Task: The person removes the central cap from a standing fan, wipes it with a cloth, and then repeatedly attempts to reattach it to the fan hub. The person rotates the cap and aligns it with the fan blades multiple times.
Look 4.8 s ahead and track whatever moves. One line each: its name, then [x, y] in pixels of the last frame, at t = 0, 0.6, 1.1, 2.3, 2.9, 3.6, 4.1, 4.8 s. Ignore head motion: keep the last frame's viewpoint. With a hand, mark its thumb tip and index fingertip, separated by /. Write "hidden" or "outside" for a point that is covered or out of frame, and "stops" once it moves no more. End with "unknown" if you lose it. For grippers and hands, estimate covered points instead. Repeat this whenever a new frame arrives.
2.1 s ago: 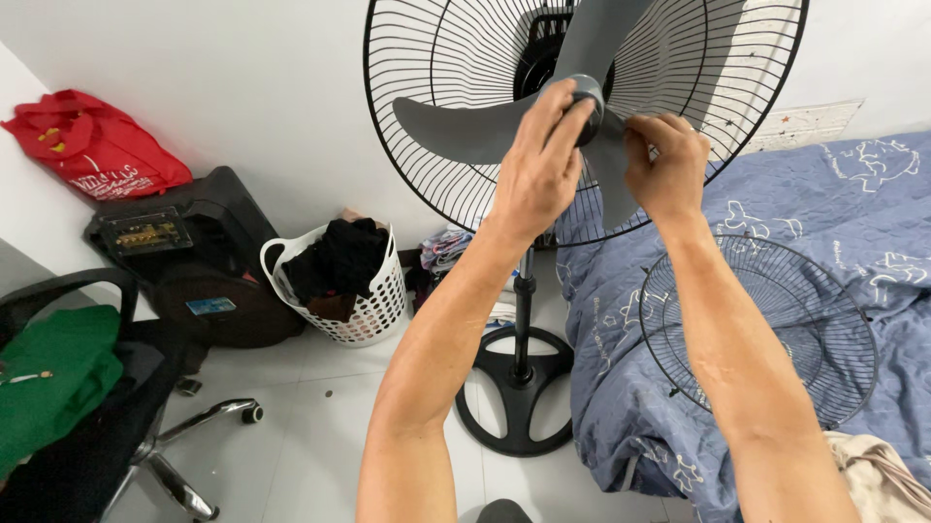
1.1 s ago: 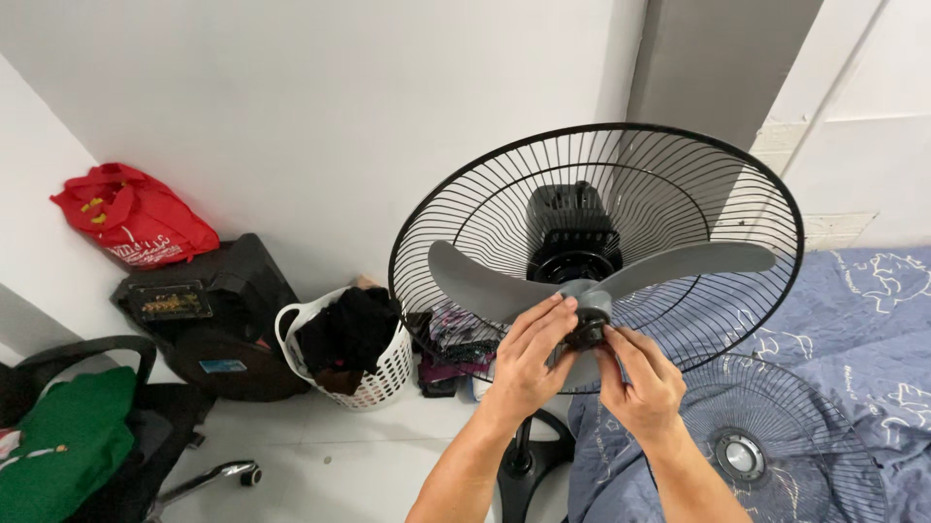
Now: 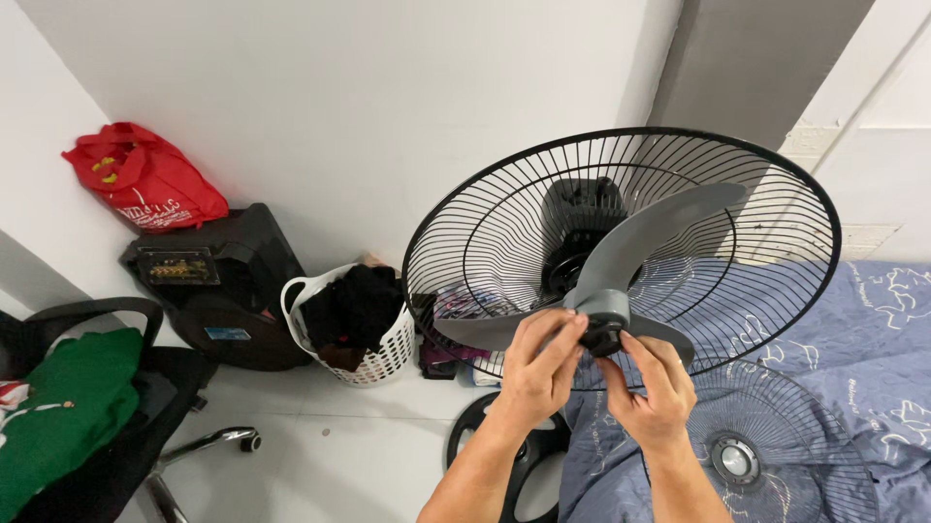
left hand: [580, 345]/[585, 321] [579, 335]/[582, 322] [573, 338]/[572, 328] [590, 348]/[581, 328] [600, 351]/[577, 327] [596, 350]/[583, 326] [596, 346]/[582, 317] [608, 344]/[583, 318]

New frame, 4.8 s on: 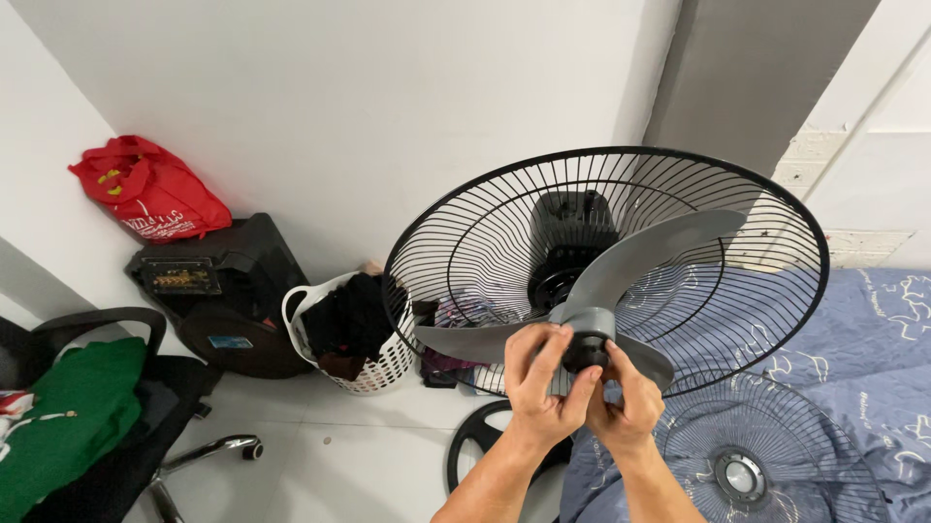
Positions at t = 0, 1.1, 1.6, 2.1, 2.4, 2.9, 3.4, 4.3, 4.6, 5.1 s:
left hand: [595, 364]/[568, 337] [589, 359]/[564, 338] [600, 365]/[573, 344] [605, 379]/[580, 354] [600, 378]/[588, 357] [608, 378]/[599, 356] [609, 373]/[614, 362] [610, 376]/[606, 361] [606, 378]/[610, 365] [606, 374]/[605, 359]
right hand: [597, 364]/[613, 344] [590, 374]/[611, 350] [597, 372]/[614, 353] [609, 373]/[627, 355] [626, 357]/[636, 339] [624, 351]/[621, 344] [631, 347]/[630, 336] stops

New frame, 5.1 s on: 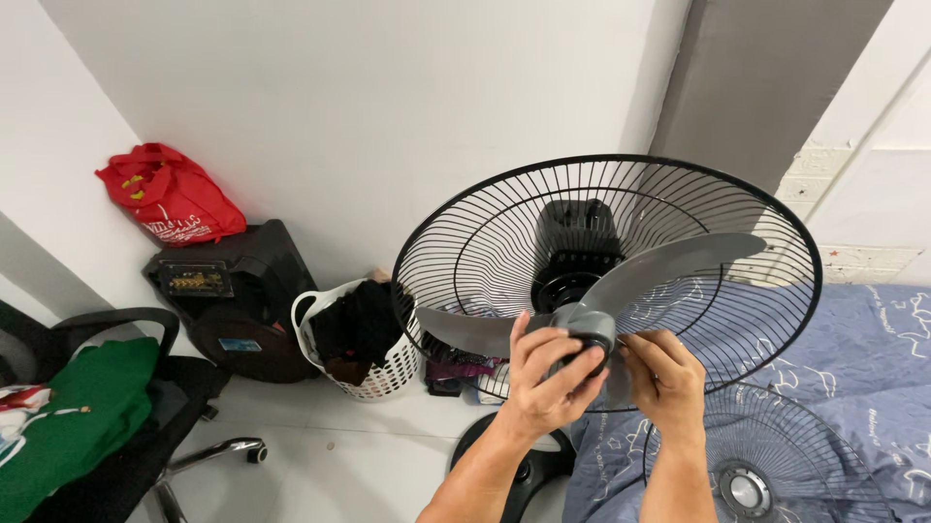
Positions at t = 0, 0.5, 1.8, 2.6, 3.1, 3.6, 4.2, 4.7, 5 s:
left hand: [602, 368]/[600, 352] [599, 369]/[587, 354] [591, 366]/[590, 360] [588, 367]/[584, 367] [592, 372]/[608, 367] [590, 371]/[607, 364] [587, 367]/[602, 361] [594, 372]/[599, 361] [593, 376]/[605, 367]

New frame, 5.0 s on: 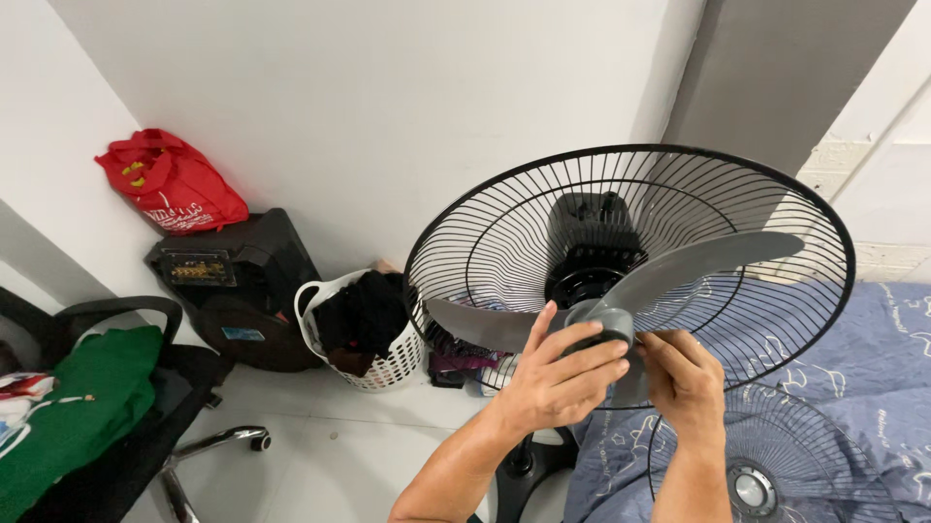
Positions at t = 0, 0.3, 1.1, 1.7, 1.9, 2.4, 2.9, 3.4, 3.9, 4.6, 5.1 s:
black round fan cap: [605, 346] [605, 350] [602, 355] [548, 346] [555, 347] [559, 362] [599, 389] [626, 392] [645, 375] [633, 372] [619, 359]
left hand: [606, 374]/[620, 366] [614, 372]/[622, 367] [610, 376]/[597, 366] [524, 360]/[533, 319] [530, 364]/[541, 327] [544, 382]/[545, 342] [590, 420]/[574, 377] [610, 416]/[605, 381] [594, 351]/[585, 322] [571, 355]/[540, 335] [584, 356]/[569, 327]
right hand: [645, 344]/[643, 334] [644, 346]/[642, 335] [643, 347]/[641, 335] [640, 347]/[639, 334] [642, 345]/[641, 333] [639, 347]/[641, 332] [626, 402]/[646, 373] [626, 400]/[647, 373] [638, 389]/[670, 365] [621, 382]/[657, 363] [610, 373]/[639, 352]

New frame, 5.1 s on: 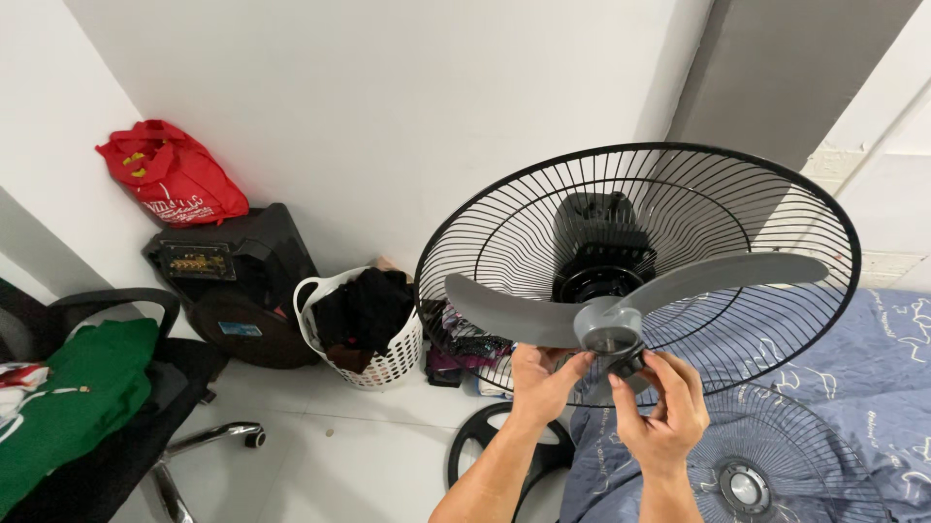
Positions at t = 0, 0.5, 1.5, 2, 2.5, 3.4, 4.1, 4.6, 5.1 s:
black round fan cap: [627, 360] [611, 352] [610, 350] [607, 352] [608, 349] [602, 349] [607, 346] stops
right hand: [617, 374]/[647, 353] [602, 365]/[635, 350] [601, 369]/[635, 354] [592, 365]/[622, 347] [603, 360]/[634, 349] [587, 362]/[628, 348] [595, 356]/[621, 342] [602, 358]/[623, 346] [601, 357]/[634, 339]

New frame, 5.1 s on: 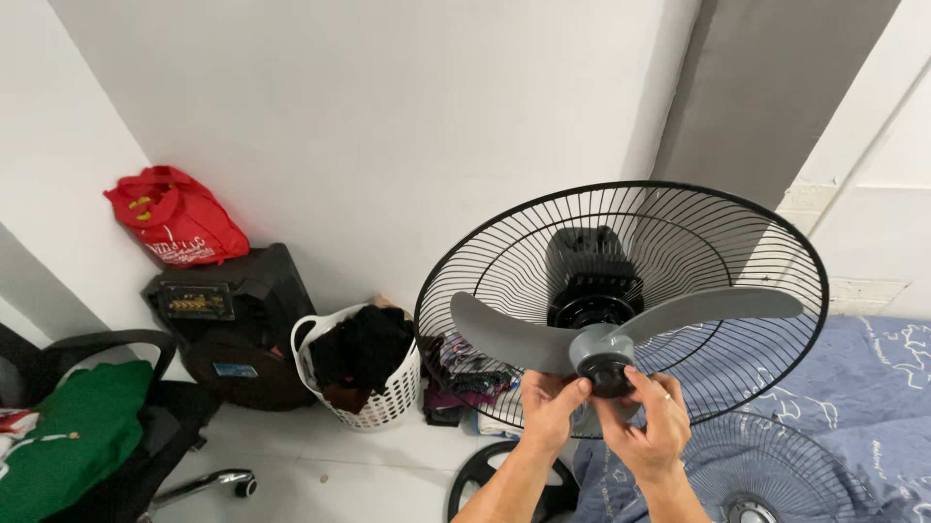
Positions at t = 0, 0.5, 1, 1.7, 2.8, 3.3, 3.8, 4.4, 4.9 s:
left hand: [588, 383]/[582, 352] [588, 378]/[580, 351] [581, 376]/[576, 350] [605, 389]/[558, 341] [616, 394]/[631, 378] [605, 392]/[621, 377] [614, 402]/[612, 377] [609, 390]/[621, 379] [605, 394]/[624, 380]
right hand: [598, 385]/[629, 367] [604, 396]/[621, 368] [602, 389]/[620, 367] [618, 402]/[659, 377] [622, 380]/[628, 363] [626, 383]/[626, 366] stops

